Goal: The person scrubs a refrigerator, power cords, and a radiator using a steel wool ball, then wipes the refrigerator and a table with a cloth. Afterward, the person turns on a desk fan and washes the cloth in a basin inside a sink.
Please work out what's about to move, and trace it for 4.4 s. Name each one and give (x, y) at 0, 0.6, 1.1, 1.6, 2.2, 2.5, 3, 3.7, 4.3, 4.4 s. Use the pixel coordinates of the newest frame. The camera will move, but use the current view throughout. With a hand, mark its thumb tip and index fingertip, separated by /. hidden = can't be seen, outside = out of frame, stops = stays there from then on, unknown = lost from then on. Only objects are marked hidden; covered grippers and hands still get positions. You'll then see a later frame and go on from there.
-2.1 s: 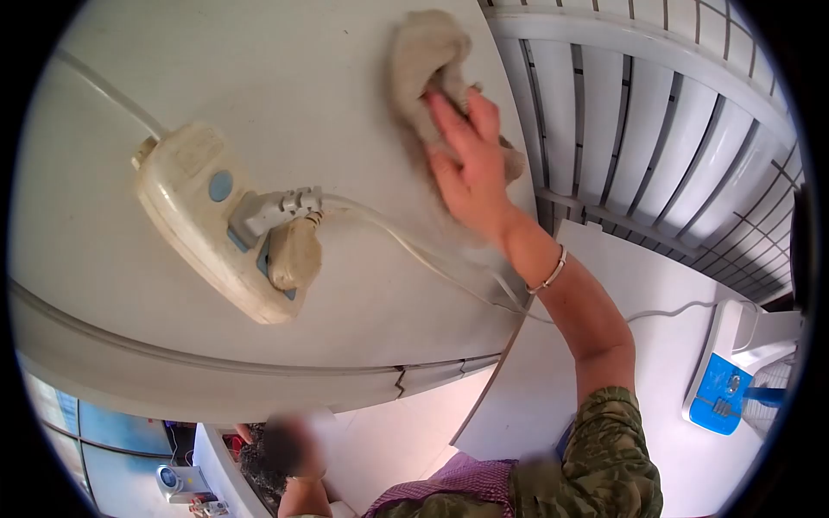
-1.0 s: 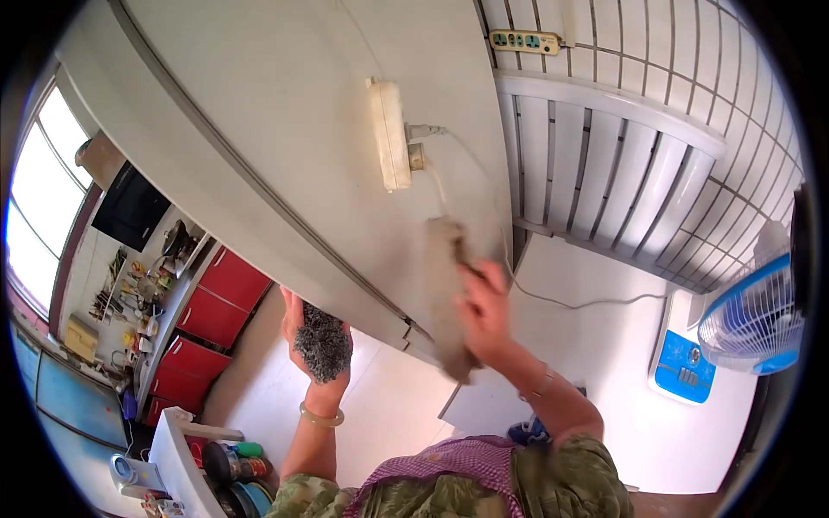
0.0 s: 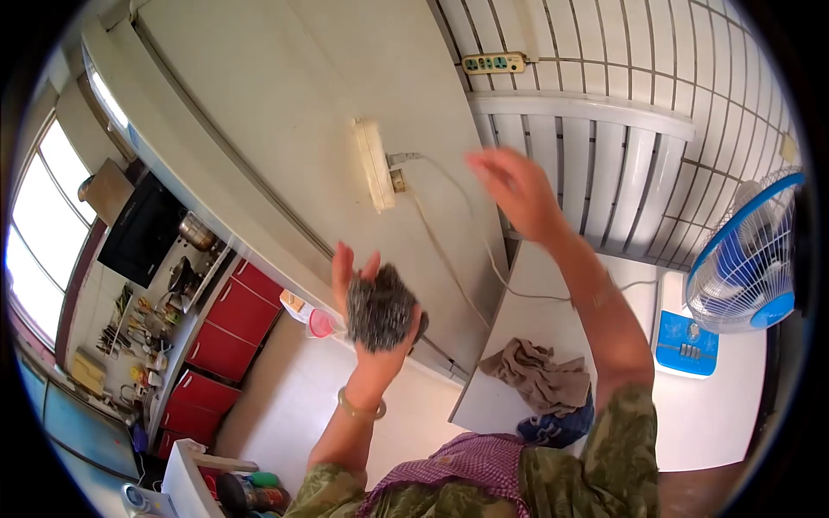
steel wool ball: (382, 310) (373, 239) (354, 239) (344, 241) (364, 316) (358, 339) (395, 393) (449, 403) (433, 401) (433, 400)
left hand: (419, 302)/(350, 254) (412, 244)/(373, 195) (395, 240)/(358, 194) (383, 244)/(346, 200) (409, 325)/(384, 268) (404, 349)/(380, 295) (418, 396)/(410, 371) (473, 413)/(464, 383) (462, 409)/(450, 380) (460, 409)/(448, 380)
right hand: (481, 182)/(474, 171) (396, 146)/(376, 140) (385, 160)/(373, 153) (391, 143)/(380, 149) (402, 128)/(379, 135) (396, 132)/(378, 134) (655, 355)/(658, 340) (699, 365)/(700, 350) stops

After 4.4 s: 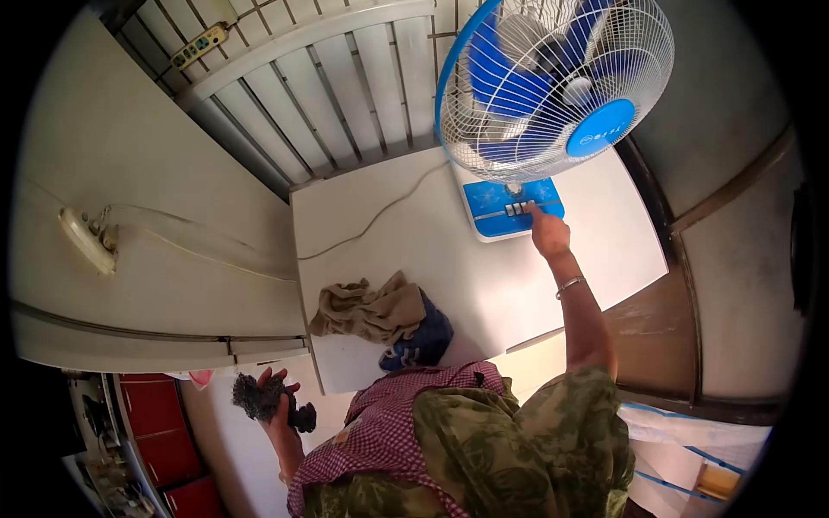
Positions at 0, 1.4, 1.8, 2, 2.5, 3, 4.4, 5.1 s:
steel wool ball: (263, 398) (251, 445) (252, 444) (251, 445) (251, 448) (250, 451) (275, 432) (278, 424)
left hand: (287, 393)/(266, 371) (271, 439)/(253, 425) stops
right hand: (536, 219)/(527, 205) (84, 210)/(82, 220) (78, 231)/(78, 223) (82, 226)/(80, 220) (82, 241)/(77, 237) (86, 229)/(83, 218) (505, 235)/(504, 214) (521, 226)/(511, 205)

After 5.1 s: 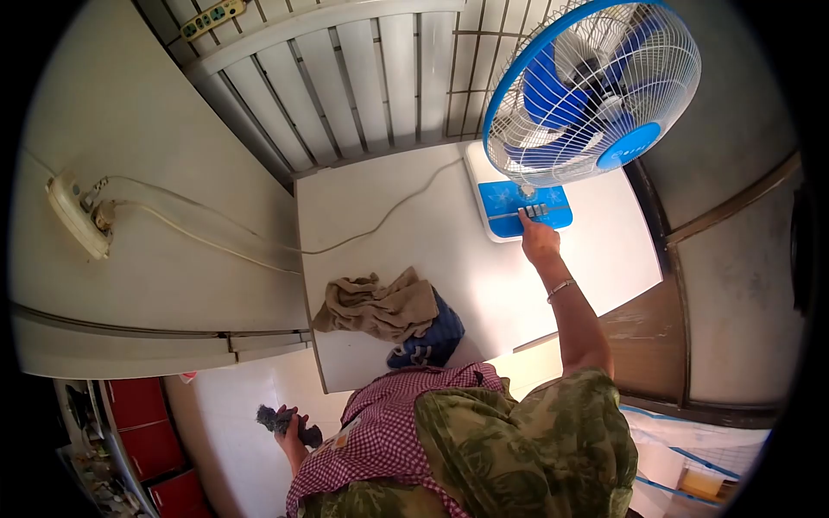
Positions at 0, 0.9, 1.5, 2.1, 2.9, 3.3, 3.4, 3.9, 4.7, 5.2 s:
steel wool ball: (278, 420) (311, 404) (321, 422) (353, 437) (348, 441) (342, 442) (341, 439) (338, 438) (340, 432) (339, 428)
left hand: (294, 415)/(284, 408) (327, 407)/(320, 395) (338, 417)/(328, 410) (371, 429)/(357, 423) (361, 434)/(350, 427) (357, 434)/(345, 429) (358, 432)/(346, 427) (354, 432)/(342, 426) (356, 425)/(344, 420) (356, 424)/(343, 416)
right hand: (530, 228)/(522, 208) (547, 248)/(544, 240) (544, 207)/(543, 198) (524, 195)/(522, 182) (518, 194)/(522, 190) (522, 192)/(524, 194) (521, 191)/(522, 193) (521, 186)/(521, 185) (543, 214)/(537, 207) (420, 302)/(405, 277)

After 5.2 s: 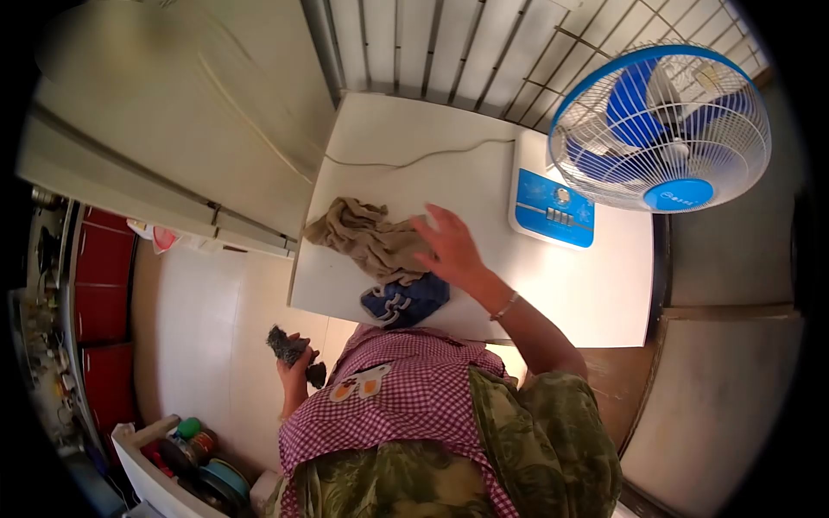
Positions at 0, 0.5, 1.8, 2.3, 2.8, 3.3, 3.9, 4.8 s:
beige cloth: (369, 240) (374, 217) (253, 181) (281, 201) (255, 91) (306, 179) (317, 167) (320, 182)
steel wool ball: (289, 347) (273, 379) (268, 370) (277, 397) (279, 386) (277, 391) (278, 389) (272, 373)
left hand: (307, 350)/(297, 337) (289, 375)/(280, 367) (283, 366)/(274, 358) (291, 392)/(281, 387) (292, 381)/(283, 376) (290, 386)/(281, 382) (290, 384)/(282, 380) (285, 369)/(278, 364)
right hand: (424, 251)/(420, 219) (381, 226)/(370, 204) (246, 172)/(233, 146) (271, 180)/(276, 165) (240, 98)/(244, 72) (299, 147)/(302, 148) (306, 130)/(311, 114) (298, 165)/(301, 152)

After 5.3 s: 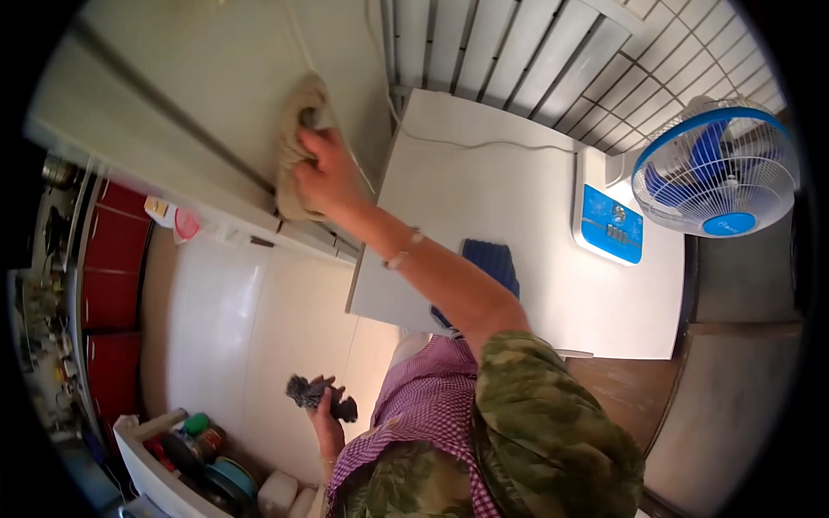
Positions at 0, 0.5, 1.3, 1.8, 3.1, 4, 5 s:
beige cloth: (299, 149) (383, 370) (345, 452) (228, 429) (129, 425) (90, 419) (76, 414)
steel wool ball: (312, 394) (346, 401) (328, 479) (228, 458) (135, 445) (95, 431) (79, 423)
blue cloth with white trim: (484, 277) (484, 277) (434, 172) (361, 340) (181, 334) (166, 329) (84, 332)
left hand: (327, 391)/(321, 379) (337, 405)/(353, 373) (318, 480)/(323, 456) (223, 463)/(230, 438) (131, 445)/(133, 434) (93, 430)/(93, 423) (77, 423)/(78, 418)
right hand: (299, 172)/(299, 136) (410, 344)/(404, 314) (426, 182)/(431, 157) (347, 340)/(344, 328) (158, 340)/(163, 335) (146, 337)/(150, 332) (69, 344)/(69, 340)

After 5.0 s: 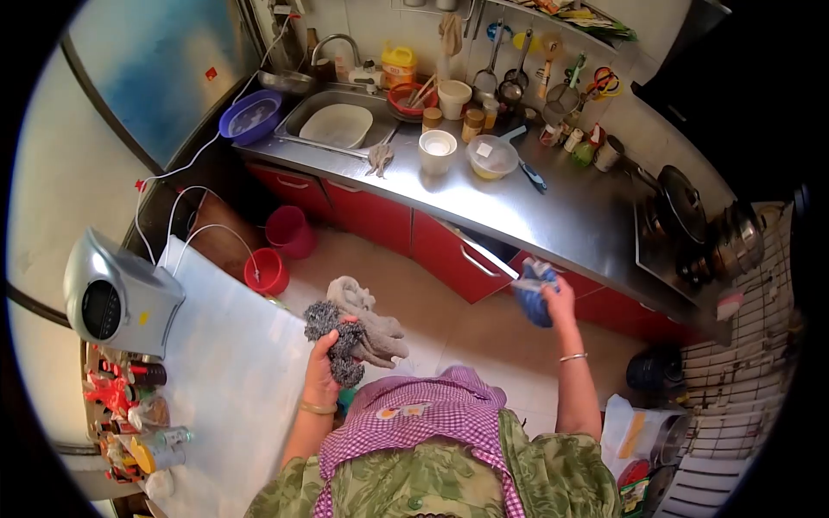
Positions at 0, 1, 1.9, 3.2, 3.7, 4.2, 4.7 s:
beige cloth: (367, 321) (396, 143) (411, 132) stops
steel wool ball: (334, 337) (374, 145) (397, 133) (361, 136) stops
blue cloth with white trim: (535, 293) (554, 234) stops
left hand: (334, 333)/(351, 322) (378, 140)/(387, 145) (406, 129)/(413, 134) (368, 129)/(371, 133) stops
right hand: (545, 287)/(547, 279) (456, 154)/(462, 154) (482, 192)/(485, 199) stops

